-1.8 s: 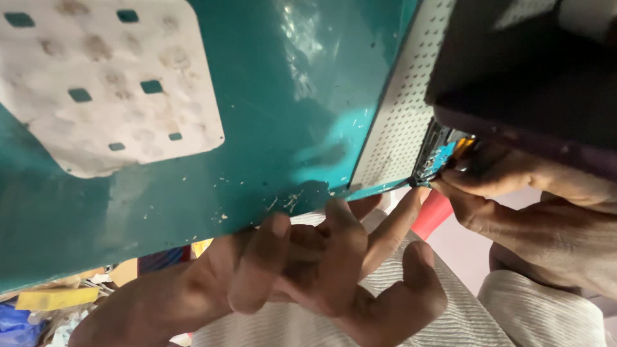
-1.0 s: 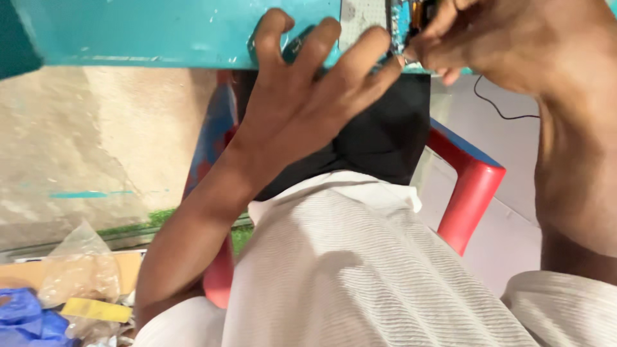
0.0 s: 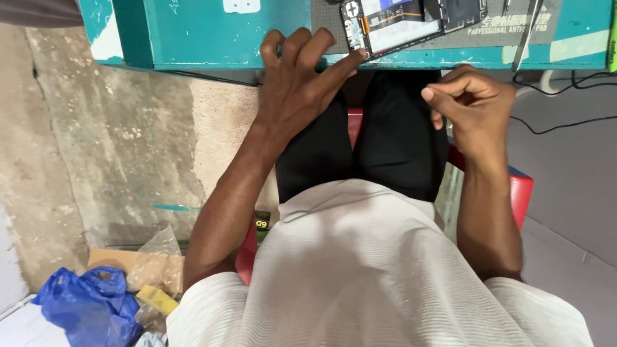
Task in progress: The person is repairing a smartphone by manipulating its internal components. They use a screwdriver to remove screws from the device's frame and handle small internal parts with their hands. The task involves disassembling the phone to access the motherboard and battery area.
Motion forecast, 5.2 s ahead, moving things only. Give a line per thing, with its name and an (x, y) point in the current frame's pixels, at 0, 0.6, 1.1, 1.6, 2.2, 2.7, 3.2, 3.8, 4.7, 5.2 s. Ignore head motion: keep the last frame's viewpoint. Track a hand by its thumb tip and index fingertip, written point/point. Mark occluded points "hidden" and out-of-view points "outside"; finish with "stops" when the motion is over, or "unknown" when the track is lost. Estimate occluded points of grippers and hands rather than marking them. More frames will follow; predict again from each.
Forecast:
opened smartphone body: (410, 19) (397, 19) stops
small black speaker module: hidden hidden hidden hidden hidden outside outside (353, 32) (358, 67) (338, 94)
left hand: (347, 73)/(358, 54) outside (359, 43)/(380, 14) outside outside outside outside (310, 52)/(309, 23) (341, 68)/(345, 63) (326, 80)/(338, 70)
right hand: (427, 89)/(435, 93) (423, 43)/outside (426, 43)/outside (425, 40)/outside outside outside outside (406, 65)/(436, 14) (399, 64)/(407, 37) unknown

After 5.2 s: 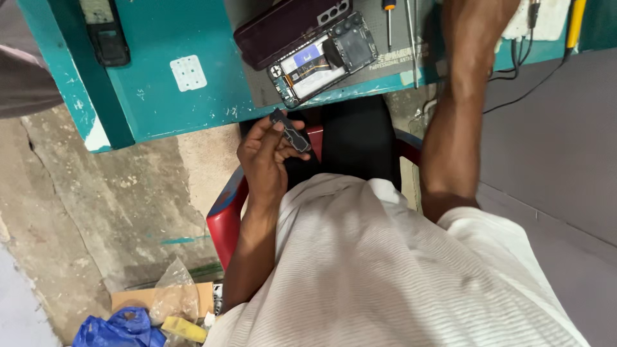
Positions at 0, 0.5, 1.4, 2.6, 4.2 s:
small black speaker module: (290, 131) (307, 124) (317, 137) (312, 140) (273, 80)
left hand: (277, 123)/(286, 111) (296, 119)/(305, 107) (306, 130)/(319, 120) (300, 133)/(314, 123) (280, 105)/(280, 96)

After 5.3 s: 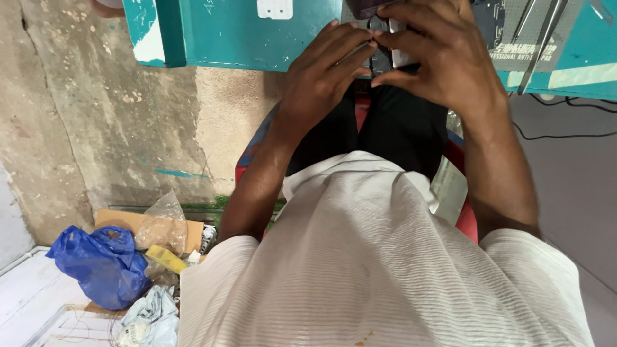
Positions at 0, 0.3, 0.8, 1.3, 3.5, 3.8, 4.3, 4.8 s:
opened smartphone body: (403, 56) (398, 50) (393, 54) (380, 52) (414, 24) (447, 21) (508, 9) (471, 13)
maroon phone back cover: (364, 8) (364, 8) (364, 8) (364, 8) (376, 10) (400, 11) (443, 13) (430, 14)
small black speaker module: (379, 56) (380, 53) (380, 54) (375, 55) (382, 60) (427, 61) (448, 58) (470, 54)
left hand: (371, 75)/(376, 47) (376, 81)/(375, 53) (373, 70)/(371, 49) (371, 72)/(372, 54) outside (411, 18)/outside (460, 40)/outside (459, 47)/outside
right hand: (380, 89)/(383, 40) (378, 91)/(383, 33) (381, 84)/(379, 35) (384, 70)/(381, 45) (368, 56)/(413, 33) (408, 58)/(456, 34) (453, 39)/(502, 14) (450, 58)/(477, 27)

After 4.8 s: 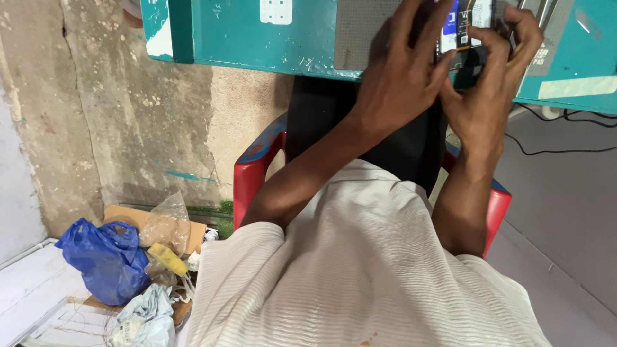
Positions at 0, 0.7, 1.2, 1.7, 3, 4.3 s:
opened smartphone body: (467, 23) (460, 35) (455, 39) (464, 34) (470, 4) (457, 15)
maroon phone back cover: (424, 21) (407, 37) (407, 37) (407, 37) outside outside
small black speaker module: (467, 62) (450, 61) (448, 61) (461, 58) (464, 56) (455, 76)
left hand: (454, 53)/outside (400, 73)/(385, 27) (347, 56)/(354, 35) (366, 46)/(367, 29) (415, 24)/outside (377, 38)/(376, 32)
right hand: (448, 66)/(471, 36) (436, 73)/(457, 61) (433, 82)/(443, 65) (434, 85)/(444, 70) (424, 77)/(443, 62) (404, 97)/(433, 88)

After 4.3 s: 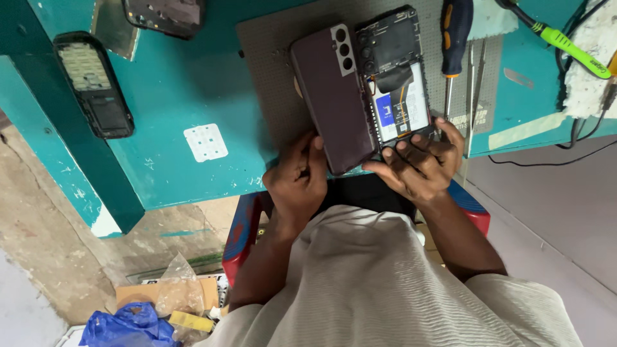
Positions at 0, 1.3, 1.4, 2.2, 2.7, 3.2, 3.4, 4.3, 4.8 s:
maroon phone back cover: (334, 98) (329, 111) (334, 113) (342, 115) (350, 126) (338, 112) (335, 106) (337, 108) (348, 134)
small black speaker module: (405, 141) (400, 139) (401, 139) (403, 127) (403, 124) (399, 135) (399, 144) (398, 141) (398, 131)
left hand: (317, 141)/(314, 133) (320, 146)/(310, 138) (323, 147)/(312, 138) (340, 156)/(322, 124) (346, 155)/(323, 118) (342, 170)/(321, 128) (341, 175)/(320, 137) (357, 194)/(328, 132) (356, 176)/(329, 123)
right hand: (361, 169)/(386, 156) (376, 161)/(386, 158) (376, 161)/(388, 160) (379, 150)/(391, 151) (383, 159)/(396, 162) (380, 156)/(396, 161) (383, 161)/(393, 163) (386, 154)/(394, 156) (372, 160)/(387, 160)

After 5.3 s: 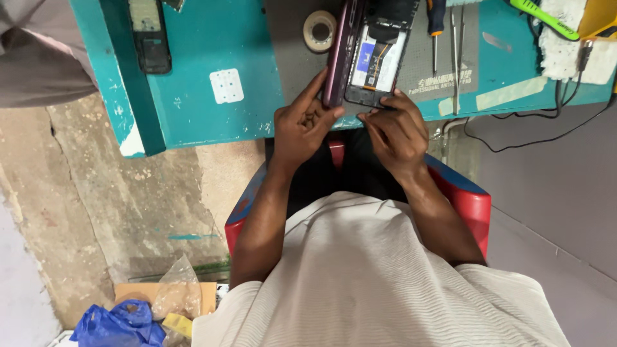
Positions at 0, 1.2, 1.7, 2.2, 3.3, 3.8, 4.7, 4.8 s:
opened smartphone body: (382, 48) (381, 55) (368, 71) (368, 71) (368, 71) (368, 71) hidden hidden
maroon phone back cover: (342, 50) (322, 85) (322, 85) (322, 85) hidden hidden hidden hidden
black and orange screwdriver: (436, 19) (436, 19) hidden hidden (457, 201) (452, 201) (465, 219) (461, 217)
left hand: (342, 111)/(322, 69) (275, 21)/(273, 26) unknown
right hand: (362, 114)/(369, 117) (326, 104)/(334, 100) unknown

